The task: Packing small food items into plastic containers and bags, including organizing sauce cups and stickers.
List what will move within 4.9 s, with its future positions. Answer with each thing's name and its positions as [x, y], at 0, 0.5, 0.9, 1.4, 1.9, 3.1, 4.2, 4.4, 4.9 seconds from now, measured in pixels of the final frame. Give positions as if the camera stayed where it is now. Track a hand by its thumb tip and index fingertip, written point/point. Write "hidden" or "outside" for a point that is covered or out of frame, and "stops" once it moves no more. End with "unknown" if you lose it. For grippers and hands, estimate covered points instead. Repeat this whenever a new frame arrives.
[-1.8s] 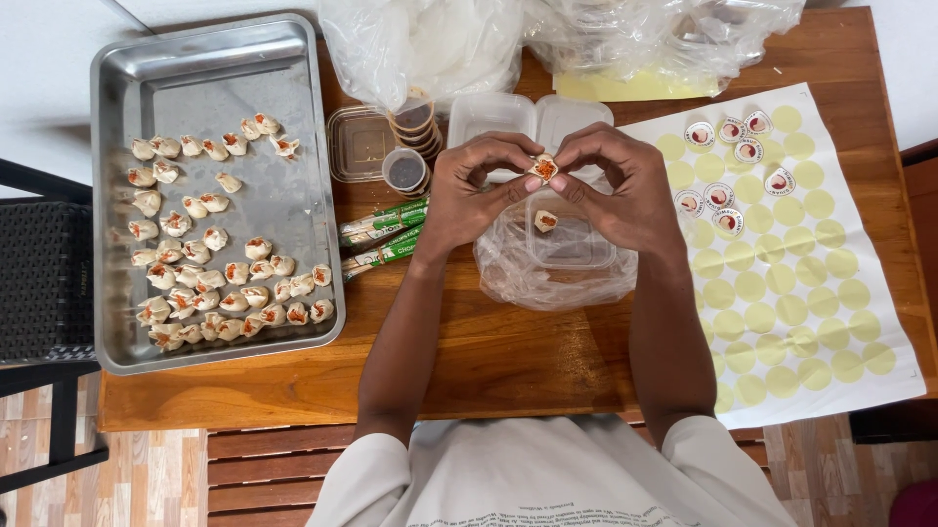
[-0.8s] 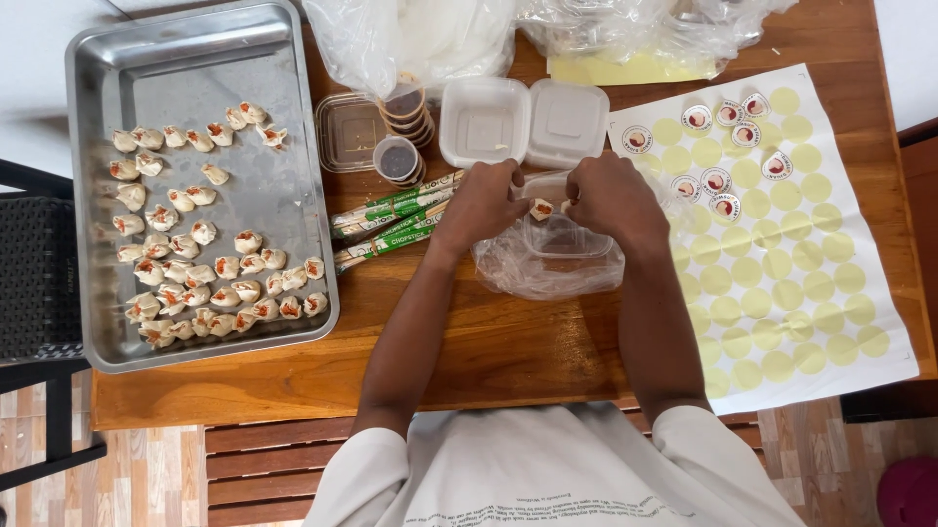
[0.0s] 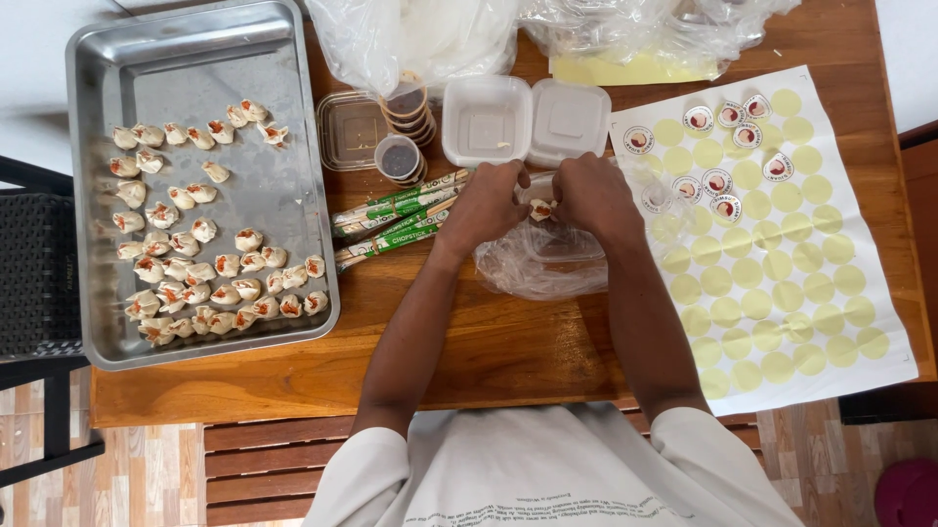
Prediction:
small cup of dark sauce: [397, 158] [397, 158] [397, 158] [398, 158] [448, 165] [545, 163] [548, 163] [547, 164] [536, 170]
left hand: [529, 211]/[526, 189] [510, 190]/[496, 171] [427, 181]/[380, 141] [417, 180]/[387, 143] [468, 194]/[453, 147] [521, 154]/[520, 174] [526, 154]/[521, 177] [525, 154]/[520, 177] [525, 155]/[516, 190]
right hand: [563, 212]/[562, 204] [569, 215]/[569, 195] [558, 201]/[557, 173] [557, 203]/[556, 171] [525, 166]/[520, 139] [543, 169]/[541, 121] [543, 169]/[543, 128] [544, 173]/[549, 131] [533, 174]/[542, 134]

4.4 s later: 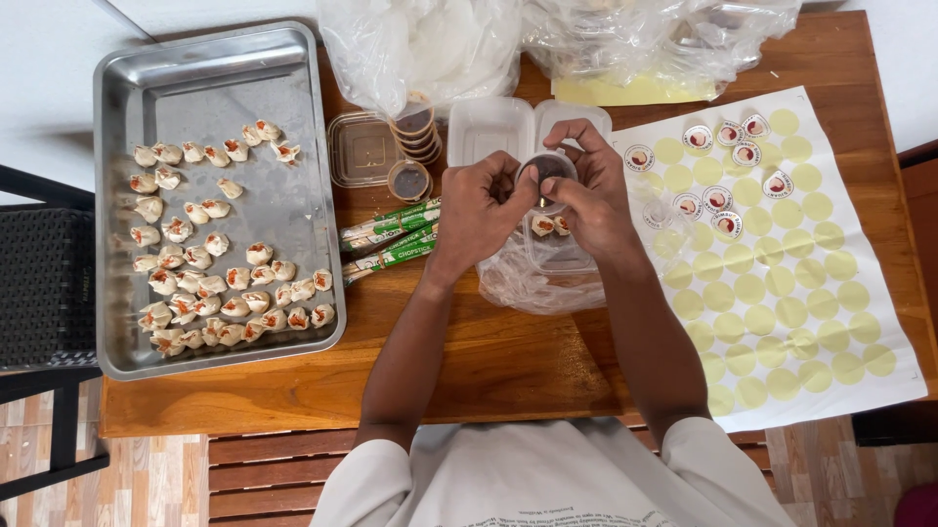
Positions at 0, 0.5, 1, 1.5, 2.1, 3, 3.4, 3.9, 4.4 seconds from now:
small cup of dark sauce: [550, 179] [539, 184] [537, 181] [548, 190] [551, 249] [544, 251] stops
left hand: [528, 170]/[524, 191] [528, 170]/[520, 204] [526, 167]/[520, 202] [539, 173]/[533, 205] [530, 218]/[504, 237] [517, 210]/[503, 222] [493, 181]/[486, 171] [503, 173]/[497, 171] [503, 172]/[497, 170]
right hand: [547, 187]/[552, 148] [536, 189]/[545, 151] [536, 187]/[546, 150] [562, 180]/[554, 161] [564, 234]/[568, 236] [543, 260]/[549, 258] [544, 260]/[548, 257] [544, 261]/[550, 257] [551, 179]/[562, 129]

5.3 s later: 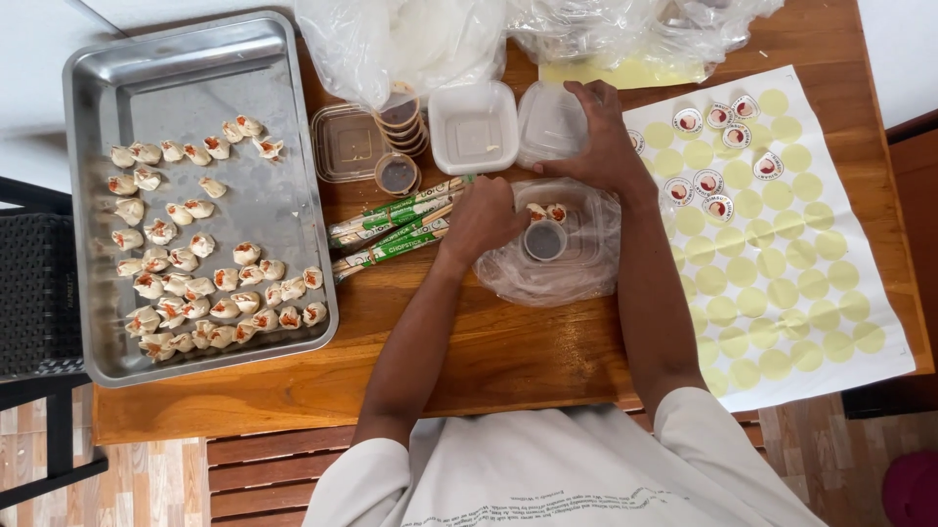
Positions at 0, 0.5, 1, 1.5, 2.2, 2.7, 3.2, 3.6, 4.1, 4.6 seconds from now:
clear square plastic lid: [555, 123] [557, 124] [549, 179] [544, 220] stops
left hand: [529, 211]/[499, 215] [521, 201]/[489, 207] [514, 207]/[494, 225] [494, 205]/[492, 201] [581, 255]/[572, 184] [576, 260]/[561, 187] [579, 264]/[556, 189] stops
right hand: [531, 170]/[564, 87] [540, 164]/[574, 89] [537, 248]/[548, 152] [533, 276]/[541, 197] [555, 269]/[548, 190] [574, 266]/[550, 199] [569, 216]/[552, 198] [572, 218]/[579, 218] [858, 79]/[808, 97] [734, 110]/[766, 92]

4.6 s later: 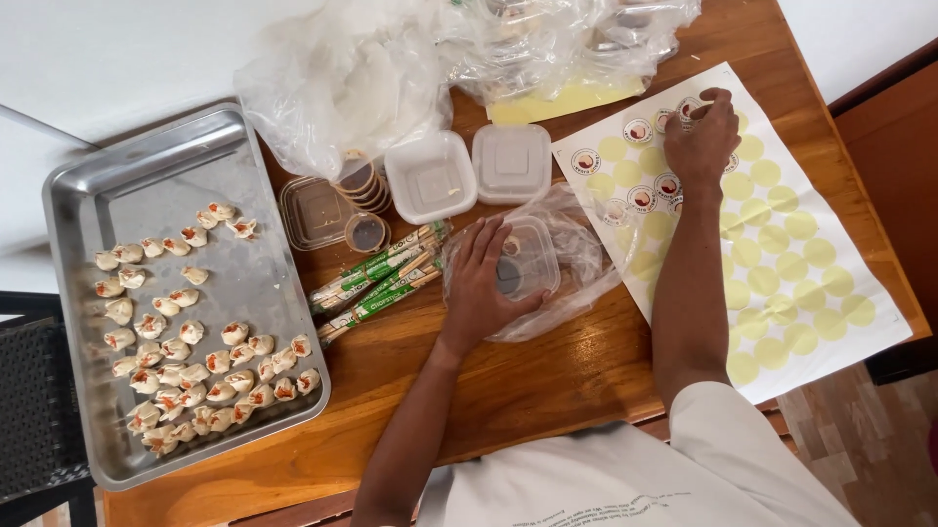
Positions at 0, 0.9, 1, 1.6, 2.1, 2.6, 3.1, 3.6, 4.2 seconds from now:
round logo sticker: [665, 122] [663, 110] [665, 98] [505, 247] [504, 254] stops
left hand: [546, 290]/[510, 227] [545, 293]/[508, 229] [544, 291]/[504, 227] [542, 291]/[484, 223] [543, 290]/[486, 227] [541, 289]/[487, 227] [544, 288]/[500, 246] [544, 285]/[503, 257] [507, 274]/[497, 273]
right hand: [674, 118]/[699, 98] [673, 107]/[687, 89] [669, 93]/[689, 74] [508, 241]/[513, 222] [504, 248]/[508, 232] stops

